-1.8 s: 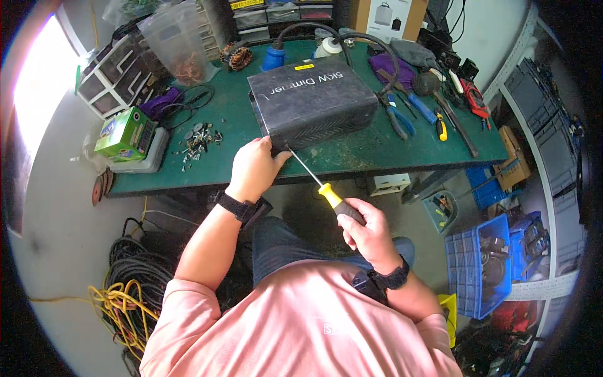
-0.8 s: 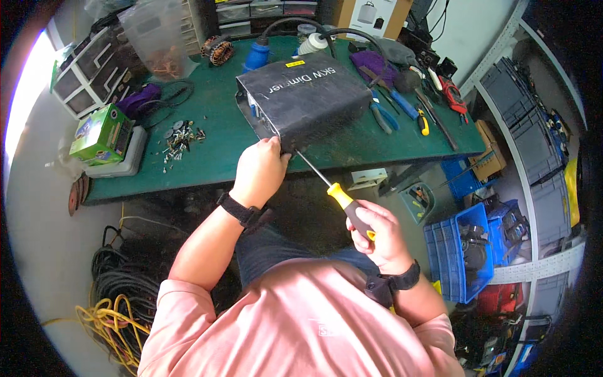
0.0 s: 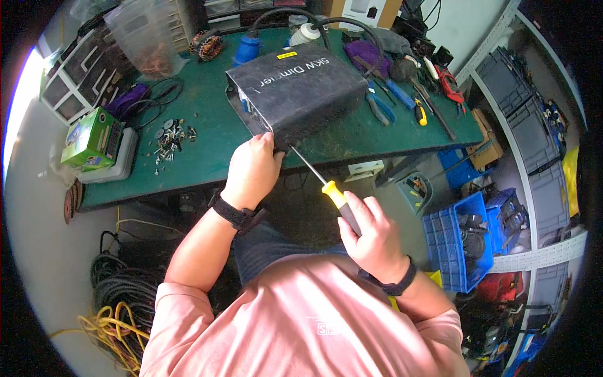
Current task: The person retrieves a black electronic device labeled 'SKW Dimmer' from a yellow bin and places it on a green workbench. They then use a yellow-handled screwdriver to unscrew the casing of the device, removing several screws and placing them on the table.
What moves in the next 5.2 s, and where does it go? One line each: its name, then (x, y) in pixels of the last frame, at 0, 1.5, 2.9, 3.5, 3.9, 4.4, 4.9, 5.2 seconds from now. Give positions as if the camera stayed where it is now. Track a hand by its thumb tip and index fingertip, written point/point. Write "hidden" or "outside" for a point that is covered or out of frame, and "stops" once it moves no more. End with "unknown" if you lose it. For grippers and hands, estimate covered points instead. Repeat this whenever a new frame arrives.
left hand: (279, 154)/(270, 147) (288, 153)/(267, 149) (276, 152)/(266, 149) (278, 156)/(265, 151) (343, 200)/(342, 216) (342, 211)/(346, 214) (342, 211)/(351, 209) (340, 213)/(342, 219)
right hand: (343, 221)/(350, 193) (352, 210)/(337, 213) (338, 219)/(333, 207) (349, 218)/(348, 186) (341, 223)/(347, 184) (359, 230)/(347, 234) (360, 227)/(346, 237) (349, 234)/(362, 215)

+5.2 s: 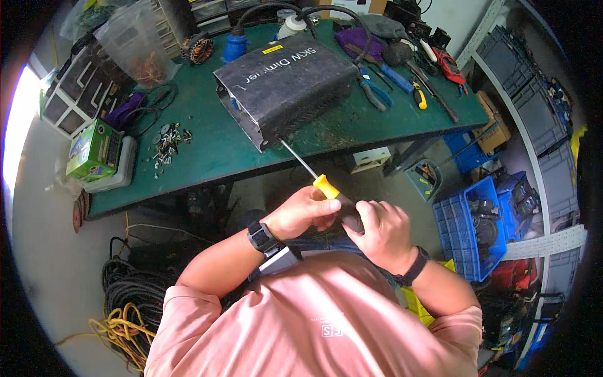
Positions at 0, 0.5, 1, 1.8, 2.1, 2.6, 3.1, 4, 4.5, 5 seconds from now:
yellow-handled screwdriver: (326, 188) (328, 187) (339, 184) (344, 183) (343, 182) (339, 181) (333, 187) (341, 185) stops
left hand: (335, 205)/(339, 211) (341, 209)/(352, 193) (354, 197)/(360, 195) (356, 203)/(367, 195) (360, 201)/(355, 207) (354, 200)/(355, 202) (347, 205)/(357, 195) (359, 201)/(358, 204) (352, 204)/(359, 196) (348, 205)/(359, 186)
right hand: (348, 227)/(359, 206) (351, 221)/(354, 219) (376, 202)/(360, 219) (379, 206)/(364, 222) (363, 217)/(377, 200) (361, 211)/(371, 192) (364, 215)/(358, 220) (357, 217)/(372, 196) (358, 214)/(368, 191) (366, 207)/(363, 197)

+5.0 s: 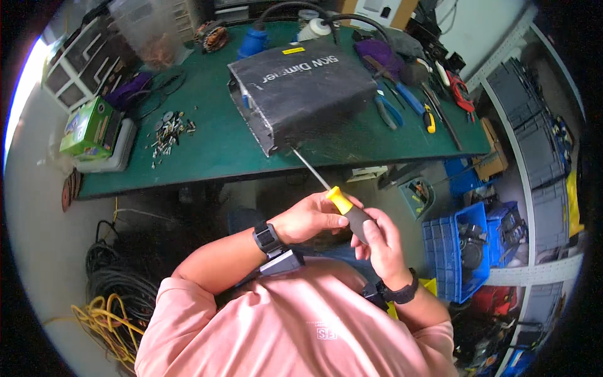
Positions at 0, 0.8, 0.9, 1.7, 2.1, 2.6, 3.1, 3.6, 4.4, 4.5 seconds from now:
yellow-handled screwdriver: (339, 200) (333, 201) (333, 200) (329, 203) (327, 204) (331, 200) (333, 201) (336, 200) stops
left hand: (348, 221)/(360, 203) (344, 219)/(353, 208) (343, 219)/(353, 207) (336, 224)/(350, 211) (344, 220)/(349, 218) (323, 212)/(338, 195) (281, 141)/(300, 142) (290, 142)/(302, 142) (298, 141)/(313, 140) (298, 141)/(314, 140)
right hand: (365, 224)/(363, 213) (366, 218)/(356, 208) (364, 219)/(358, 208) (356, 228)/(345, 239) (341, 239)/(356, 221) (350, 234)/(349, 227) (350, 233)/(359, 210) (346, 234)/(369, 203) (352, 238)/(358, 216) (352, 241)/(357, 219)

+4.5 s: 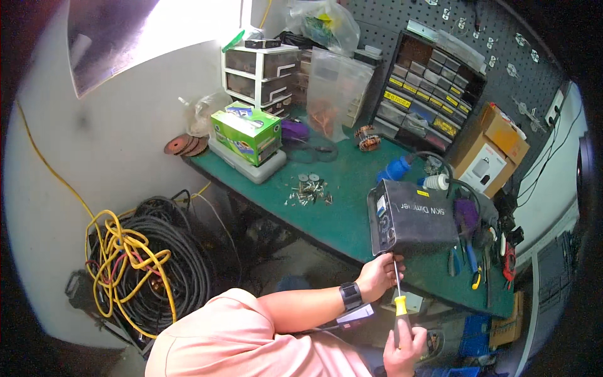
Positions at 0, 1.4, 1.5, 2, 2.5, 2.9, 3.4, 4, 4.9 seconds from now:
right hand: (392, 335)/(406, 321) (398, 326)/(401, 320) (401, 324)/(398, 321) (399, 321)/(396, 323) (396, 325)/(391, 320) (393, 317)/(387, 318) (402, 318)/(390, 318) (393, 324)/(411, 303) (401, 329)/(400, 321)

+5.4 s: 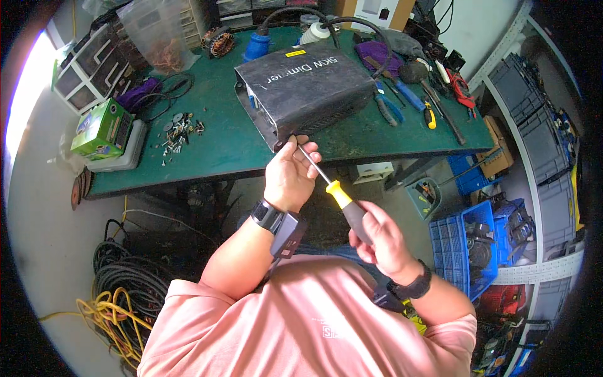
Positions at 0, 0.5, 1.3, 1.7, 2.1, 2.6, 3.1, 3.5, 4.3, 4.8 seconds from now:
yellow-handled screwdriver: (338, 194) (334, 196) (377, 207) (390, 199) (392, 197) (394, 196) (391, 196) (393, 197) (374, 181) (349, 185)
left hand: (287, 138)/(302, 138) (285, 139)/(304, 139) (292, 137)/(306, 137) (291, 137)/(305, 139) (296, 137)/(306, 143) (298, 138)/(310, 140) (295, 140)/(309, 143) (305, 152)/(321, 157) (167, 119)/(159, 122) (274, 157)/(264, 146)
right hand: (367, 215)/(351, 213) (360, 230)/(345, 209) (396, 233)/(402, 215) (405, 229)/(414, 209) (408, 229)/(415, 206) (410, 228)/(416, 205) (407, 229)/(414, 205) (408, 229)/(416, 205) (405, 199)/(389, 199) (380, 203)/(367, 199)

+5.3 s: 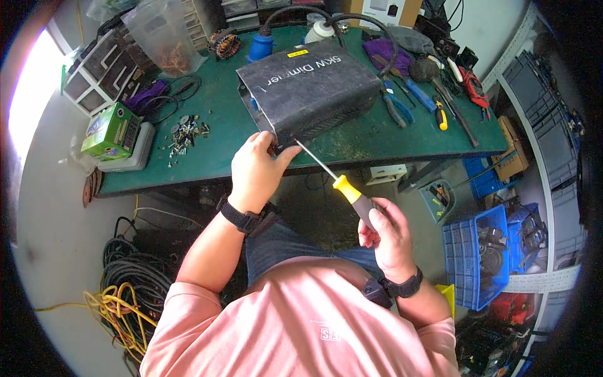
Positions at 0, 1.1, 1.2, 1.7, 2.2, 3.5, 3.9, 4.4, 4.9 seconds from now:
left hand: (296, 149)/(272, 150) (293, 151)/(275, 148) (288, 151)/(274, 147) (283, 149)/(273, 148) (282, 149)/(273, 147) (353, 216)/(363, 211) (350, 228)/(361, 217) (353, 226)/(366, 208) (351, 229)/(366, 209)
right hand: (374, 211)/(367, 204) (350, 226)/(365, 202) (365, 216)/(356, 205) (361, 214)/(350, 215) (357, 224)/(358, 194) (361, 242)/(373, 223) (361, 238)/(371, 222) (363, 235)/(370, 224) (372, 230)/(362, 239)

